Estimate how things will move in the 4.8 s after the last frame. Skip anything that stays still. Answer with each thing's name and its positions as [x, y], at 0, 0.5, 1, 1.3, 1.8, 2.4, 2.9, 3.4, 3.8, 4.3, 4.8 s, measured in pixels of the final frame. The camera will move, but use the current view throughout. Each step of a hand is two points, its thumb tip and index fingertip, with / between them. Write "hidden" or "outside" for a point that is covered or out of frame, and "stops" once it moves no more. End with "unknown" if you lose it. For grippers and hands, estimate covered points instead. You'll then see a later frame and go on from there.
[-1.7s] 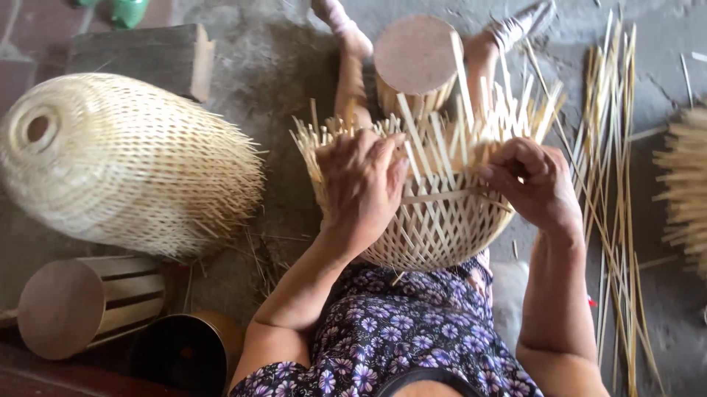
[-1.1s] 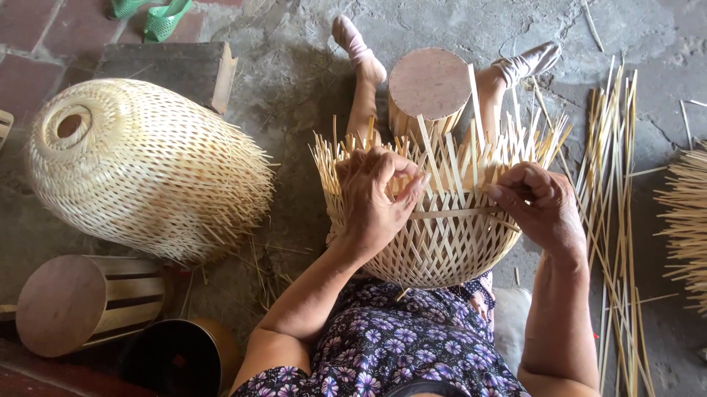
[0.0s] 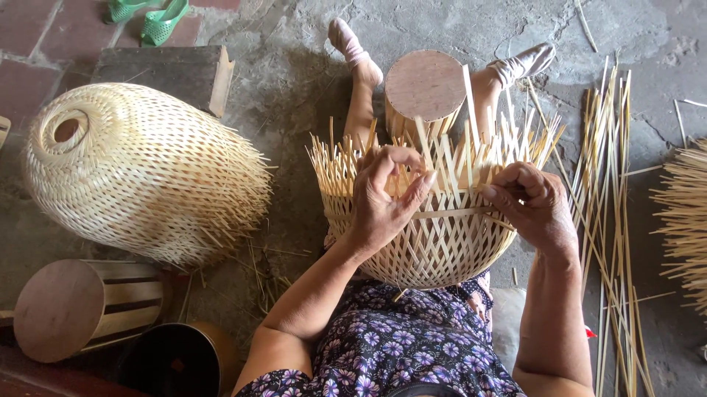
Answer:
unfinished woven bamboo basket with rim band: [431, 212] [427, 210] [421, 206] [426, 201] [424, 193] [427, 195] [426, 199] stops
left hand: [433, 171]/[420, 163] [440, 175]/[425, 144] [437, 175]/[433, 159] [410, 174]/[395, 150] [434, 198]/[433, 161] [441, 223]/[436, 176] [433, 181]/[432, 161] [440, 174]/[428, 143] [441, 165]/[436, 158] [451, 175]/[448, 171] [458, 172]/[459, 157]
right hand: [485, 190]/[498, 192] [485, 191]/[494, 193] [479, 189]/[494, 188] [466, 183]/[485, 184] [467, 177]/[489, 180] [471, 178]/[492, 181] [470, 182]/[492, 186] stops

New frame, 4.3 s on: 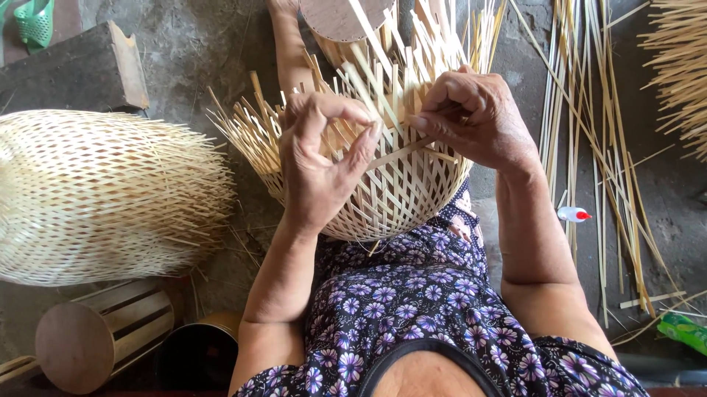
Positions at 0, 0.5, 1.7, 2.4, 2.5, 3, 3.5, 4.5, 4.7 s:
unfinished woven bamboo basket with rim band: [368, 157] [367, 156] [352, 152] [360, 144] [361, 148] [371, 143] [362, 141] stops
left hand: [376, 123]/[366, 124] [388, 112]/[377, 97] [340, 135]/[324, 148] [238, 170]/[256, 146] [249, 175]/[273, 151] [291, 142]/[308, 133] [224, 172]/[229, 165] [355, 155]/[340, 153] [353, 152]/[338, 153]
right hand: [411, 120]/[440, 118] [413, 119]/[440, 117] [418, 115]/[448, 114] [489, 80]/[466, 66] [474, 92]/[458, 75] [503, 78]/[480, 62] [519, 64]/[513, 65] [378, 130]/[383, 107] [393, 117]/[389, 100]

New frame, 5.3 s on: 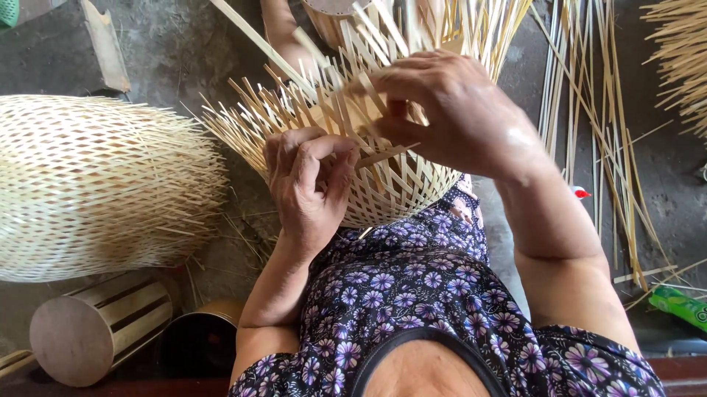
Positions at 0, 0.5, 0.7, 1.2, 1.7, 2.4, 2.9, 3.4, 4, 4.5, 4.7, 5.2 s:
unfinished woven bamboo basket with rim band: [365, 136] [363, 134] [368, 136] [384, 135] [369, 135] [363, 128] [365, 133] [371, 134] [364, 138] [373, 137] stops
left hand: [356, 146]/[342, 146] [369, 139]/[345, 106] [389, 139]/[366, 128] [401, 135]/[388, 124] [383, 135]/[366, 121] [362, 134]/[344, 127] [370, 141]/[349, 139] [373, 147]/[355, 141] [364, 145]/[352, 141] [367, 144]/[359, 142] [370, 144]/[358, 142] [366, 136]/[358, 130]
right hand: [373, 114]/[364, 93] [382, 128]/[391, 116] [400, 128]/[401, 112] [415, 115]/[410, 88] [399, 116]/[381, 87] [381, 116]/[399, 97] [380, 148]/[366, 112] [373, 125]/[382, 110] [369, 141]/[373, 120] [366, 140]/[374, 117] [372, 149]/[376, 117] [385, 122]/[390, 100]

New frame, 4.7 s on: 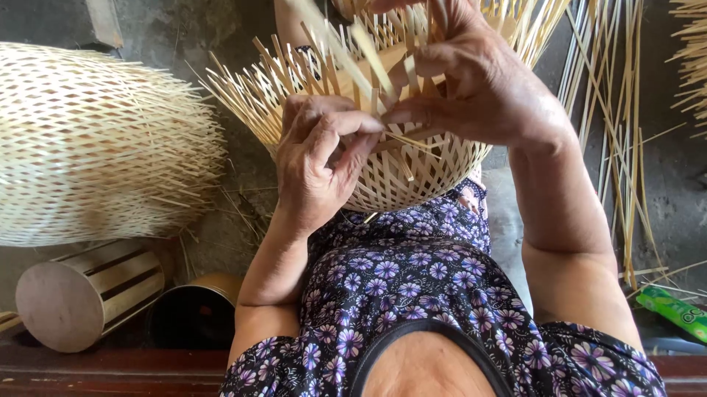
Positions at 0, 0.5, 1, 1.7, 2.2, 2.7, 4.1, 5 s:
unfinished woven bamboo basket with rim band: [383, 119] [381, 119] [383, 117] [381, 121] [374, 128] [370, 127] [380, 123] [379, 121]
left hand: [381, 128]/[370, 125] [378, 119]/[371, 111] [380, 129]/[353, 98] [346, 128]/[329, 114] [355, 134]/[342, 132] [369, 137]/[367, 120] [385, 140]/[369, 138] [383, 136]/[363, 131]
right hand: [385, 132]/[392, 98] [399, 104]/[407, 81] [406, 113]/[406, 87] [399, 130]/[387, 89] [369, 133]/[362, 106] [371, 131]/[382, 128] [386, 142]/[375, 104] [401, 153]/[401, 129]

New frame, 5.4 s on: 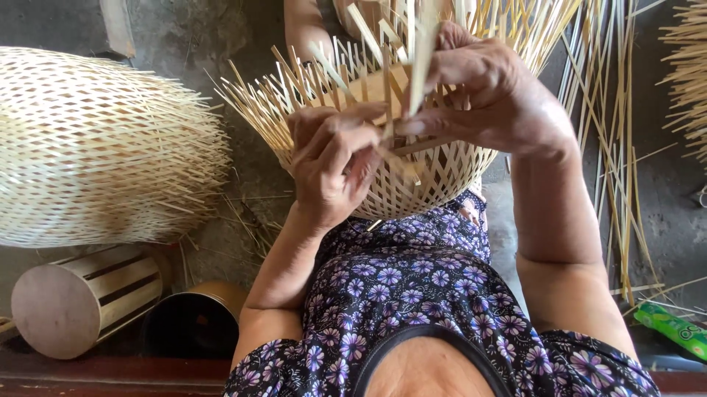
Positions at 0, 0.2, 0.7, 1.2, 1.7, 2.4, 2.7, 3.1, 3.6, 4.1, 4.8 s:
unfinished woven bamboo basket with rim band: [390, 127] [390, 127] [384, 129] [393, 144] [405, 148] [402, 147] [396, 145] [394, 148] [398, 149] [386, 147] [389, 142]
left hand: [388, 131]/[373, 137] [398, 134]/[381, 125] [386, 129]/[360, 92] [356, 138]/[343, 106] [357, 150]/[328, 107] [356, 157]/[325, 111] [354, 160]/[327, 112] [351, 154]/[326, 117] [352, 156]/[323, 115] [333, 152]/[308, 117] [337, 151]/[310, 118]
right hand: [406, 131]/[396, 109] [410, 124]/[405, 103] [441, 91]/[448, 69] [381, 102]/[373, 77] [381, 148]/[372, 121] [361, 159]/[358, 114] [356, 163]/[340, 138] [354, 150]/[345, 109] [353, 146]/[349, 119] [350, 170]/[345, 125] [348, 150]/[343, 121]

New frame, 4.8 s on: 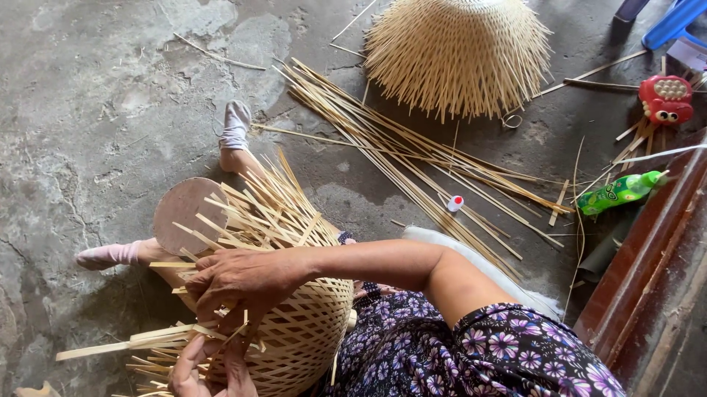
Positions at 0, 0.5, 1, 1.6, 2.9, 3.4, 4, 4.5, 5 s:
unfinished woven bamboo basket with rim band: [263, 304] [262, 303] [254, 282] [239, 314] [266, 306] [257, 312] stops
left hand: [236, 341]/[196, 341] [232, 341]/[195, 342] [241, 309]/[212, 297] [239, 324]/[220, 324] [234, 342]/[212, 352] [206, 352]/[193, 353] [218, 353]/[201, 343] [218, 347]/[201, 350] [212, 349]/[202, 352]
right hand: [230, 339]/[215, 324] [226, 337]/[208, 326] [241, 289]/[231, 266] [240, 325]/[219, 303] [222, 343]/[197, 331] [221, 356]/[202, 365] [223, 356]/[197, 373] [222, 359]/[189, 340] [211, 329]/[220, 307]

